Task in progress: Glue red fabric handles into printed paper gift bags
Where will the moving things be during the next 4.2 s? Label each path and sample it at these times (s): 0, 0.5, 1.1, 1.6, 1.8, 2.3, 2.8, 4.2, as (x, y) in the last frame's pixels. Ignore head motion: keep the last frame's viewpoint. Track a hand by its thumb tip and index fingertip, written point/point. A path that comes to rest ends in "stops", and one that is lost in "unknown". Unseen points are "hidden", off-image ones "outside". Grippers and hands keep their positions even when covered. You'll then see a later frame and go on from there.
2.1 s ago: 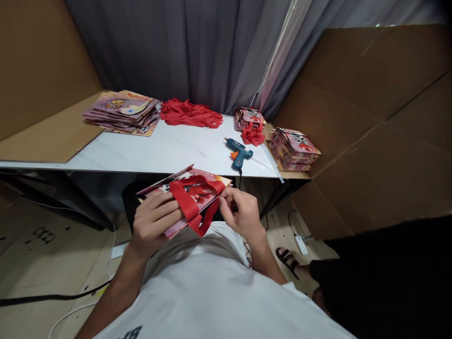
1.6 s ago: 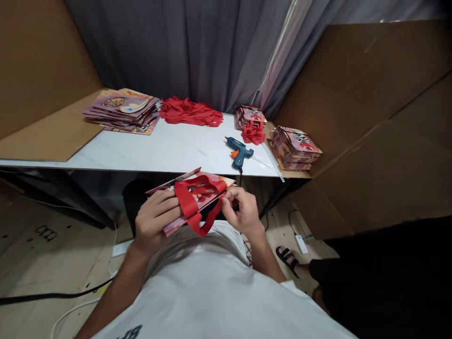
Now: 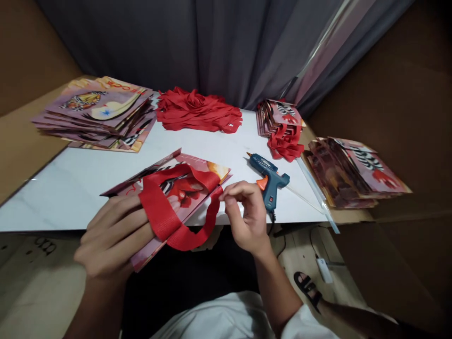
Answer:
printed gift bag with red handles: (169, 202) (163, 195) (168, 187) (172, 186) (172, 189) (170, 186) (169, 187) (172, 174)
left hand: (160, 228)/(160, 234) (158, 219)/(156, 228) (162, 214)/(159, 218) (164, 215)/(169, 216) (162, 210)/(169, 216) (163, 211)/(167, 216) (169, 212)/(171, 213) (183, 199)/(193, 189)
right hand: (229, 200)/(228, 199) (212, 192)/(204, 191) (213, 184)/(209, 181) (214, 183)/(213, 187) (227, 186)/(223, 195) (212, 183)/(210, 175) (210, 186)/(208, 188) (269, 183)/(252, 202)

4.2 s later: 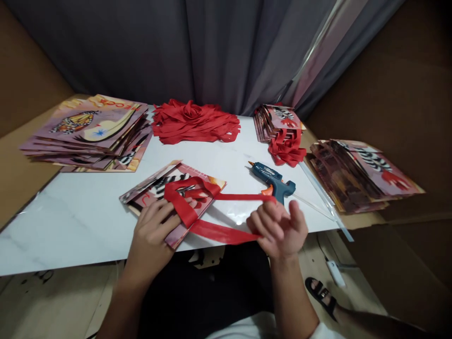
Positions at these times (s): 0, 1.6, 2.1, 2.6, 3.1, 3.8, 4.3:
printed gift bag with red handles: (174, 198) (291, 101) (280, 113) (280, 111) (279, 109) stops
left hand: (187, 221)/(198, 210) (196, 213)/(207, 207) (197, 212)/(204, 203) (227, 187)/(235, 176) (261, 126)/(265, 124) (270, 133)/(272, 122) (270, 131)/(267, 122)
right hand: (281, 202)/(262, 222) (306, 109)/(305, 109) (290, 118)/(291, 127) unknown

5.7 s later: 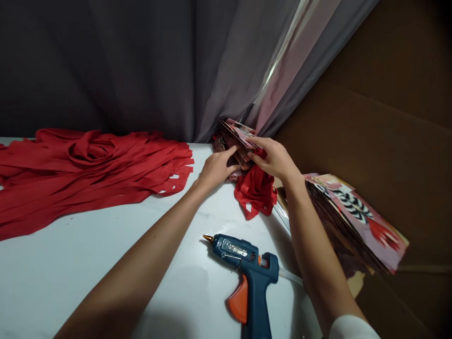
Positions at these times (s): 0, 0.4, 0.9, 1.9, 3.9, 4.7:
printed gift bag with red handles: (241, 132) (239, 135) (239, 134) (239, 134) (241, 130) (247, 146)
stack of gift bags with red handles: (238, 149) (237, 151) (236, 149) (235, 149) (240, 161) (240, 161)
left hand: (240, 166)/(242, 147) (235, 161)/(241, 153) (231, 167)/(240, 151) (234, 177)/(235, 170) (232, 170)/(224, 136) (241, 154)/(237, 153)
right hand: (252, 155)/(243, 140) (247, 157)/(236, 144) (247, 157)/(237, 144) (252, 162)/(239, 141) (257, 147)/(248, 141) (270, 153)/(277, 146)

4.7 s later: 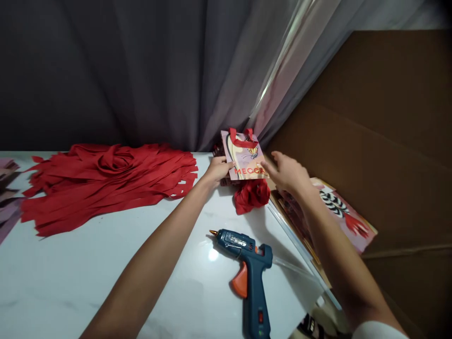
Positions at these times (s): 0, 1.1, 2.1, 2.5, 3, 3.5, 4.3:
left hand: (239, 162)/(236, 161) (239, 175)/(239, 169) (184, 141)/(186, 115) outside outside outside outside
right hand: (263, 161)/(269, 155) (231, 140)/(231, 138) outside outside outside/(138, 320) outside outside

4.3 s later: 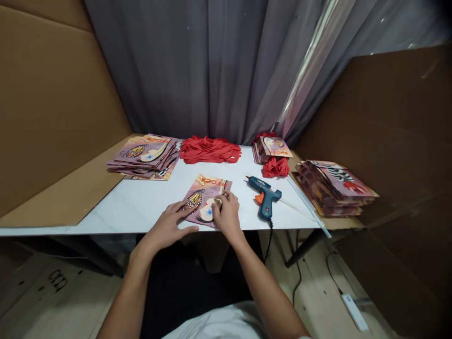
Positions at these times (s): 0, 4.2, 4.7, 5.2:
left hand: (199, 226)/(197, 207) (212, 234)/(212, 217) (208, 223)/(215, 216) (201, 221)/(207, 207)
right hand: (214, 204)/(213, 200) (200, 214)/(198, 213) (208, 203)/(210, 200) (199, 205)/(200, 196)

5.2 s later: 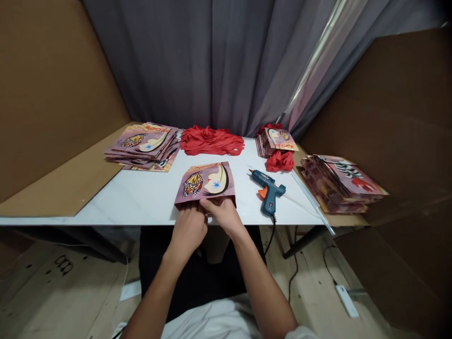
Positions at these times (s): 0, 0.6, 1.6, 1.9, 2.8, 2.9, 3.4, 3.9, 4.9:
printed gift bag without handles: (206, 185) (211, 186) (206, 183) (206, 183) (215, 180) (215, 182) (204, 173) (196, 170) (193, 185)
red fabric handle strip: hidden hidden hidden hidden hidden hidden hidden (232, 141) (238, 207)
left hand: (203, 214)/(209, 200) (208, 214)/(212, 201) (211, 221)/(214, 222) (207, 217)/(212, 216) (215, 223)/(216, 212) (200, 220)/(204, 214) (184, 186)/(185, 178) (203, 202)/(209, 194) (190, 228)/(199, 207)
right hand: (201, 199)/(202, 190) (208, 193)/(210, 197) (209, 201)/(212, 212) (214, 206)/(219, 213) (221, 209)/(220, 205) (234, 209)/(233, 207) (223, 186)/(221, 173) (230, 148)/(229, 147) (243, 196)/(241, 196)

